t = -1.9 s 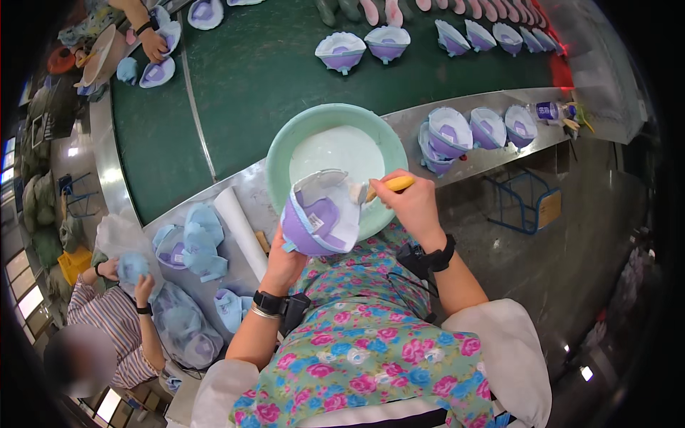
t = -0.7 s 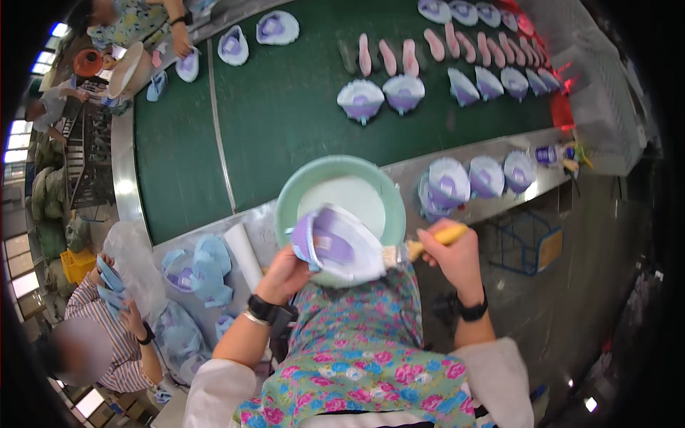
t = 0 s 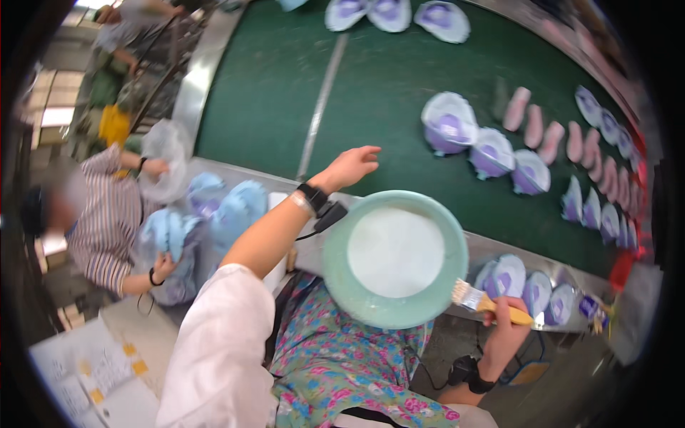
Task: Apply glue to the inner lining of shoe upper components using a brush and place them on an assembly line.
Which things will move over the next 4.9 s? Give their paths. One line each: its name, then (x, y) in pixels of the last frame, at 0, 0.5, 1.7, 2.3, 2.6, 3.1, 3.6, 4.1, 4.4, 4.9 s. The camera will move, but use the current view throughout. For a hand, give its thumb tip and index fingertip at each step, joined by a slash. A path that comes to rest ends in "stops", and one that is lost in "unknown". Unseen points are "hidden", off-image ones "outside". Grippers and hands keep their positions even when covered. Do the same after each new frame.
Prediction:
yellow-handled glue brush: (490, 306) (441, 311) (338, 316) (403, 305) (405, 274) (380, 300) (386, 332) (381, 333) (449, 304) (534, 227)
blue and purple shoe upper: (242, 205) (245, 209) (329, 258) (297, 334) (296, 354) (342, 296) (341, 263) (346, 299) (374, 325) (393, 123)
left hand: (374, 166)/(377, 147) (248, 225)/(231, 202) (305, 237)/(329, 214) (285, 333)/(296, 298) (274, 350)/(294, 330) (321, 298)/(333, 270) (311, 271)/(315, 253) (340, 284)/(358, 278) (370, 304)/(386, 300) (379, 132)/(379, 117)
right hand: (501, 300)/(500, 302) (455, 288)/(443, 304) (290, 325)/(310, 277) (401, 298)/(406, 292) (399, 275)/(406, 270) (375, 309)/(381, 294) (384, 326)/(388, 327) (380, 332)/(387, 321) (442, 303)/(447, 300) (537, 194)/(522, 205)

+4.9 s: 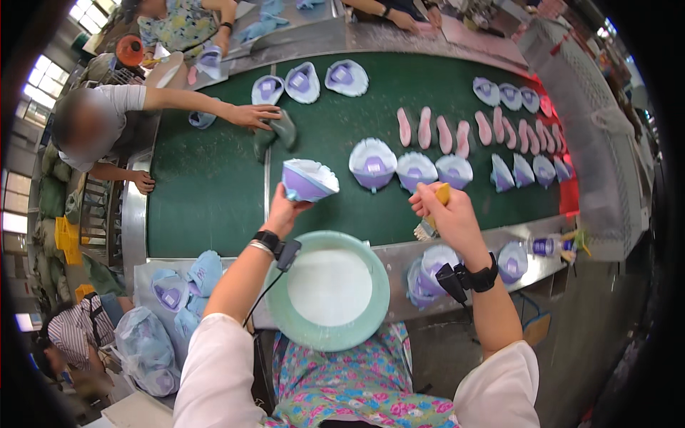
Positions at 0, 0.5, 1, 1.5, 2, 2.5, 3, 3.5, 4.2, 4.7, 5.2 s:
yellow-handled glue brush: (433, 211) (319, 119) (329, 126) (371, 107) (377, 101) (339, 166) (397, 187) (302, 152) (288, 147) (346, 132) (283, 165)
blue and purple shoe upper: (372, 164) (372, 164) (372, 164) (372, 164) (372, 164) (373, 156) (367, 173) (347, 171) stops
dark green shoe last: (263, 140) (263, 140) (287, 125) (355, 116) (350, 120) stops
dark green shoe last: (284, 128) (284, 128) (313, 145) (374, 123) (370, 116) stops
dark green shoe last: hidden hidden hidden hidden hidden hidden (159, 165) (159, 165) (245, 133) (321, 120) (307, 127)
dark green shoe last: hidden hidden hidden hidden hidden (164, 157) (164, 157) (164, 157) (262, 124) (340, 113) (327, 124)
left hand: (300, 190)/(297, 178) (266, 167)/(253, 156) (298, 148)/(282, 130) (365, 142)/(346, 119) (248, 157)/(248, 158) (273, 189)/(270, 195) (302, 185)/(302, 187) (205, 183)/(187, 189) (258, 154)/(246, 140) (335, 147)/(316, 128) (176, 248)/(170, 245)
right hand: (423, 187)/(418, 200) (315, 128)/(324, 124) (305, 112)/(305, 106) (375, 106)/(373, 106) (373, 111)/(376, 109) (346, 169)/(348, 168) (381, 188)/(382, 188) (309, 159)/(305, 153) (265, 142)/(274, 128) (350, 133)/(355, 121) (280, 170)/(287, 166)

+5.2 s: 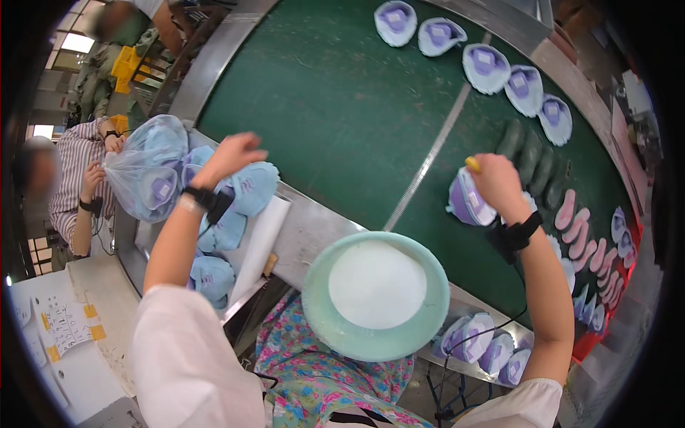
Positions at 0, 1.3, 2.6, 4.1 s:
yellow-handled glue brush: (474, 166) (348, 349) (391, 330) (445, 207)
blue and purple shoe upper: (253, 187) (348, 286) (323, 284) (416, 165)
left hand: (264, 157)/(256, 146) (315, 319)/(340, 269) (309, 297)/(319, 272) (396, 178)/(402, 145)
right hand: (469, 169)/(477, 170) (315, 358)/(329, 338) (393, 326)/(396, 324) (429, 209)/(435, 201)

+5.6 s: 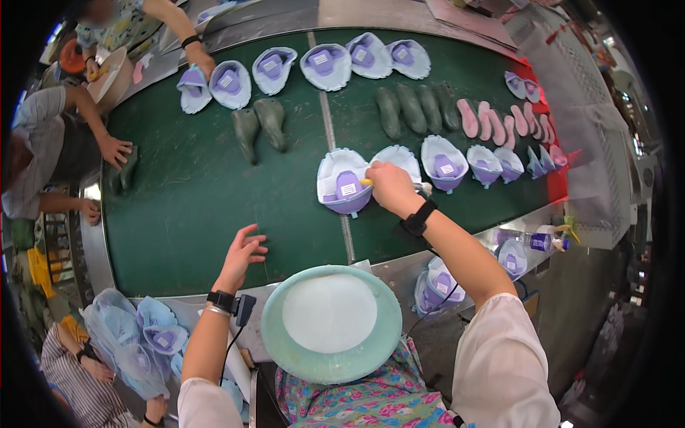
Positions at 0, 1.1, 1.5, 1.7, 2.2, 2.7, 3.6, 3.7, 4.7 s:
yellow-handled glue brush: (392, 185) (227, 154) (233, 136) (307, 114) (369, 123) (295, 111) (277, 121) (279, 117) (157, 288)
blue and purple shoe upper: (164, 335) (164, 335) (164, 335) (164, 335) (164, 335) (164, 335) (164, 335) (164, 335) (127, 291)
dark green shoe last: (116, 178) (196, 146) (185, 149) (249, 114) (341, 106) (350, 114) stops
dark green shoe last: (130, 168) (213, 137) (210, 135) (281, 95) (367, 105) (371, 112) stops
left hand: (260, 239)/(260, 225) (204, 164)/(186, 157) (203, 164)/(196, 166) (263, 138)/(245, 140) (351, 131)/(332, 126) (194, 153)/(181, 153) (222, 169)/(207, 154) (214, 174)/(202, 159) (129, 294)/(128, 288)
right hand: (375, 188)/(374, 184) (219, 168)/(232, 160) (215, 150)/(235, 151) (289, 127)/(311, 121) (365, 132)/(374, 129) (292, 130)/(304, 120) (276, 133)/(284, 125) (277, 131)/(286, 121) (150, 315)/(140, 304)

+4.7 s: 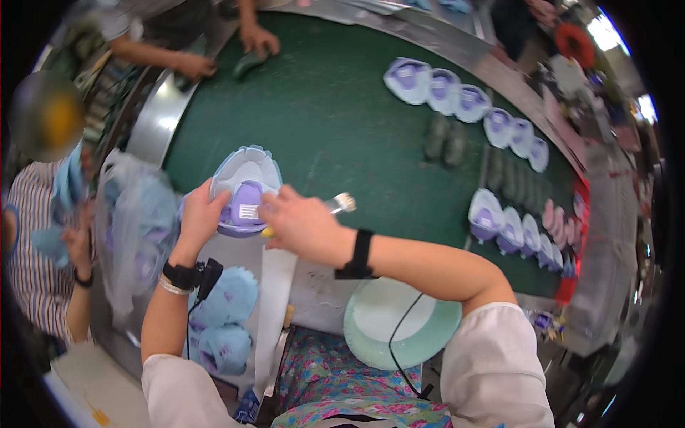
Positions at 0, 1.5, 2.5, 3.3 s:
yellow-handled glue brush: (316, 214) (436, 312) (454, 319) (516, 238)
blue and purple shoe upper: (245, 193) (399, 329) (415, 351) (491, 207)
left hand: (230, 196)/(228, 189) (368, 334)/(366, 305) (392, 315)/(395, 315) (424, 219)/(411, 201)
right hand: (273, 238)/(267, 219) (437, 320)/(438, 310) (452, 329)/(455, 318) (513, 223)/(506, 223)

